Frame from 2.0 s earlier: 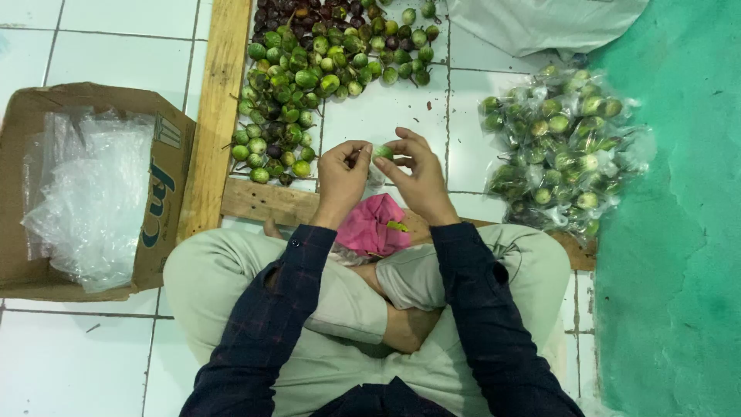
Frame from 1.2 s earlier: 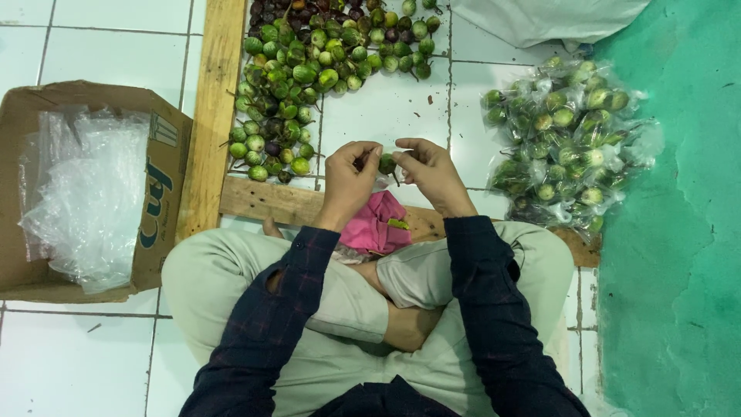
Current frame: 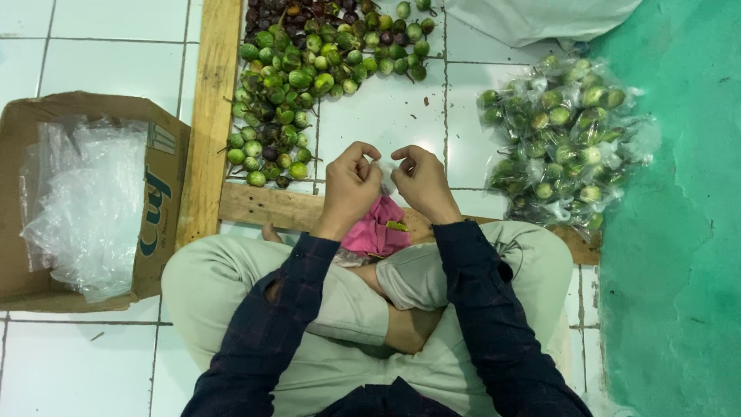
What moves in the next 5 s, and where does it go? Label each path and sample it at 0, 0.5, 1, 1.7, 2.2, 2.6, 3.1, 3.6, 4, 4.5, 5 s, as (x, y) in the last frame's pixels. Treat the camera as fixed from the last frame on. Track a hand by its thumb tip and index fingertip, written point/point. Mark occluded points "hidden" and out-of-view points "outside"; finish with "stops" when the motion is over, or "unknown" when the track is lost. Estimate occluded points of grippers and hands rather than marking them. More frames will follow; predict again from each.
small clear plastic bag of eggplants: (387, 180) (387, 172) (375, 179) (389, 181) (398, 185) (385, 183) (367, 182) (389, 152) (374, 129) (392, 128) (366, 140)
left hand: (372, 168)/(378, 161) (374, 165)/(379, 157) (358, 157)/(356, 130) (379, 170)/(383, 179) (397, 170)/(403, 184) (388, 189)/(386, 186) (364, 165)/(366, 163) (343, 152)/(355, 148) (348, 138)/(353, 133) (376, 142)/(382, 135) (354, 141)/(356, 135)
right hand: (400, 175)/(393, 160) (396, 154)/(390, 142) (386, 167)/(376, 149) (379, 159)/(403, 118) (422, 127)/(406, 130) (394, 151)/(385, 147) (384, 153)/(386, 147) (362, 180)/(357, 166) (368, 165)/(371, 158) (397, 140)/(402, 140) (377, 164)/(378, 149)

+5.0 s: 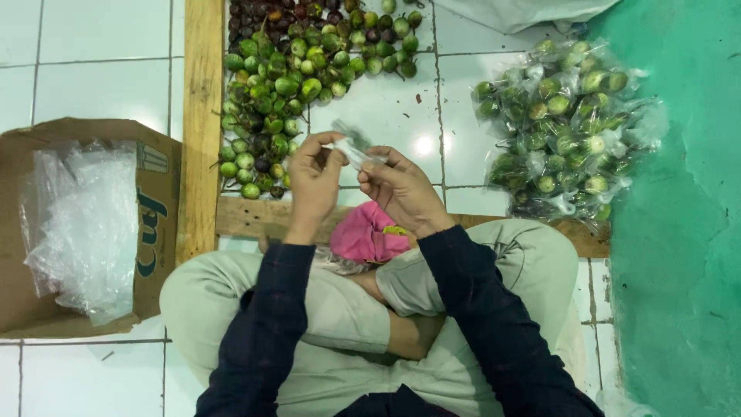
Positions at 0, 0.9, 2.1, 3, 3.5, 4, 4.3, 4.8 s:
small clear plastic bag of eggplants: (353, 144) (372, 176) (360, 122) (352, 194) (361, 175) (353, 194) (385, 178) (445, 162)
left hand: (341, 146)/(343, 139) (368, 178)/(378, 177) (359, 155)/(361, 143) (358, 176)/(361, 170) (343, 171)/(346, 157) (351, 169)/(356, 160) (375, 173)/(379, 141) (443, 134)/(450, 127)
right hand: (366, 168)/(367, 152) (387, 146)/(385, 139) (370, 149)/(370, 142) (357, 180)/(361, 168) (354, 185)/(349, 135) (347, 176)/(342, 144) (387, 157)/(391, 119) (464, 135)/(495, 102)

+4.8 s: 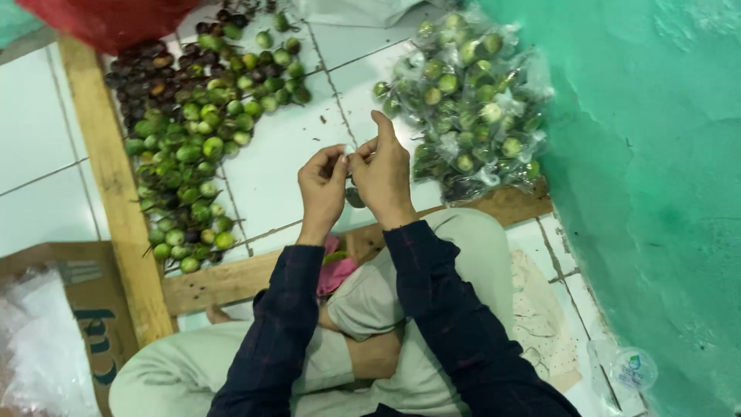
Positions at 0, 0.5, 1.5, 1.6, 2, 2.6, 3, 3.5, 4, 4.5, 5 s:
pink cloth: (335, 266) (335, 266) (335, 266) (303, 264) (300, 252) (269, 270) (260, 319) (282, 282) (301, 279) (282, 229) (255, 242)
small clear plastic bag of eggplants: (353, 185) (434, 116) hidden hidden hidden hidden hidden hidden hidden hidden hidden
small round yellow-green eggplant: (223, 240) (223, 240) (223, 240) (223, 240) (223, 240) (223, 240) (223, 240) (223, 240) (223, 240) (231, 238) (239, 236)
left hand: (344, 158)/(348, 149) (431, 107)/(439, 98) (274, 261)/(276, 249) (280, 276)/(275, 271) (287, 257)/(281, 251) (259, 250)/(256, 245) (249, 297)/(251, 291) (319, 322)/(309, 310) (315, 317)/(303, 310) (216, 241)/(201, 248) (244, 251)/(222, 231)
right hand: (356, 157)/(375, 114) (342, 150)/(366, 112) (306, 197)/(314, 173) (294, 229)/(302, 205) (300, 226)/(302, 218) (237, 279)/(274, 256) (263, 292)/(283, 295) (314, 255)/(276, 258) (316, 236)/(299, 253) (289, 193)/(264, 202) (266, 203)/(230, 213)

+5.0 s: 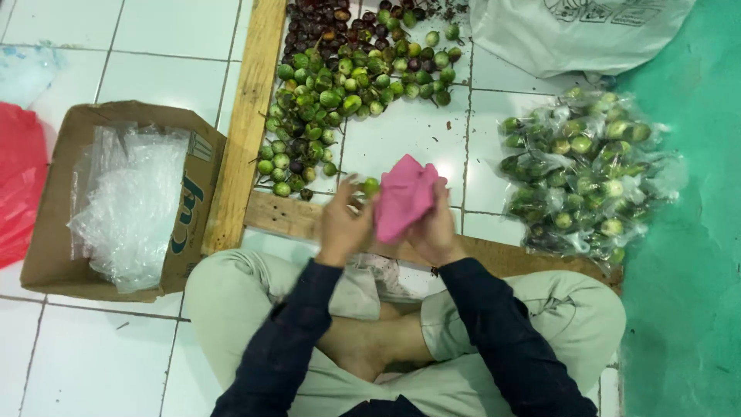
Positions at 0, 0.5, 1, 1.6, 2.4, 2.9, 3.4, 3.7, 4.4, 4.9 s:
pink cloth: (405, 197) (412, 202) (403, 202) (408, 203) (404, 185) (407, 187) (421, 191) (402, 200) (439, 179) (439, 175)
small round yellow-green eggplant: (369, 186) (393, 213) (386, 205) (391, 207) (388, 203) (387, 201) (395, 202) (395, 201) (395, 200) (395, 208)
left hand: (374, 201)/(360, 175) (395, 224)/(399, 201) (392, 215)/(387, 193) (393, 217)/(397, 192) (385, 201)/(390, 190) (395, 210)/(385, 192) (401, 211)/(398, 187) (398, 221)/(394, 183) (404, 208)/(401, 192) (395, 219)/(392, 203)
right hand: (443, 168)/(396, 162) (389, 188)/(388, 215) (394, 187)/(387, 211) (404, 186)/(395, 212) (397, 195)/(381, 213) (397, 184)/(388, 199) (420, 171)/(416, 187) (393, 190)/(387, 208) (452, 162)/(433, 185) (433, 170)/(431, 182)

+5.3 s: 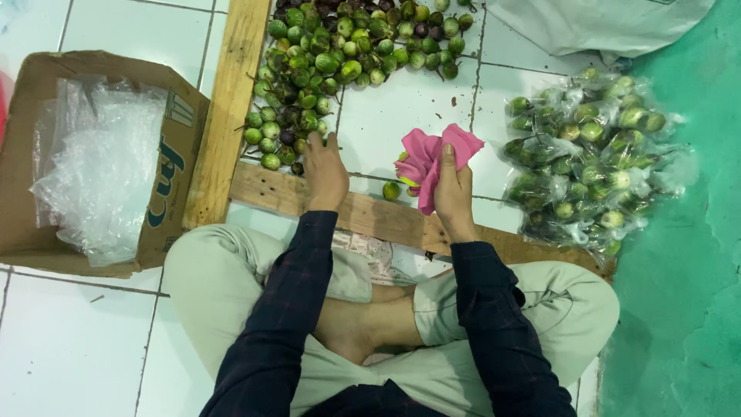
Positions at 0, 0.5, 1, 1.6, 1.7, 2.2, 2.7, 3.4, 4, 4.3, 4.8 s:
pink cloth: (434, 162) (434, 153) (407, 174) (391, 185) (403, 188) (379, 217) (490, 239) (449, 240) (455, 142) (443, 138) (418, 143)
small round dark green eggplant: (323, 141) (379, 153) hidden hidden hidden hidden (410, 242) (420, 260) (392, 164) (371, 148) (380, 168)
left hand: (332, 158)/(330, 137) (370, 150)/(375, 140) (395, 174)/(394, 179) (383, 189)/(380, 197) (386, 191)/(382, 201) (369, 211)/(371, 221) (393, 235)/(397, 251) (395, 247)/(408, 269) (373, 160)/(380, 177) (358, 155)/(360, 154) (352, 159)/(344, 150)
right hand: (448, 148)/(434, 170) (431, 148)/(410, 156) (404, 169)/(401, 192) (392, 182)/(395, 193) (407, 182)/(399, 203) (381, 226)/(383, 228) (549, 232)/(496, 240) (478, 232)/(427, 242) (462, 120)/(455, 145) (447, 120)/(445, 135) (427, 148)/(427, 143)

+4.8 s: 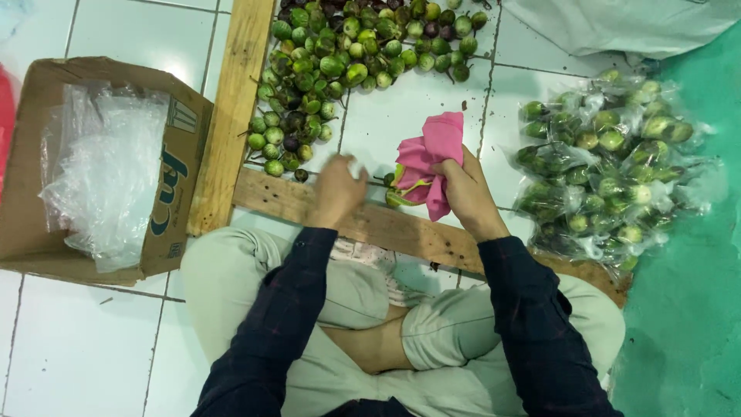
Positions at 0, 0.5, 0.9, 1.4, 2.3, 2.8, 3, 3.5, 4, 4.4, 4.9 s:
pink cloth: (431, 160) (422, 170) (420, 157) (405, 154) (516, 123) (516, 131) (465, 140) (390, 169) (411, 151) (443, 139) (437, 139)
small round pale green eggplant: hidden (294, 125) (355, 139) (387, 191) (420, 179) (433, 175) (355, 140) (368, 146) (383, 154) (399, 161) (413, 171)
left hand: (362, 173)/(354, 163) (304, 136)/(295, 130) (344, 149)/(346, 150) (406, 175)/(413, 178) (472, 188)/(473, 172) (439, 176)/(441, 161) (364, 146)/(361, 129) (386, 182)/(394, 195) (407, 185)/(408, 194) (382, 158)/(391, 173) (400, 167)/(402, 182)
right hand: (440, 165)/(440, 159) (394, 174)/(401, 160) (403, 146)/(396, 137) (425, 139)/(417, 171) (536, 118)/(516, 119) (532, 120)/(517, 114) (463, 124)/(454, 122) (396, 171)/(389, 157) (427, 146)/(421, 147) (460, 125)/(435, 138) (466, 131)/(444, 156)

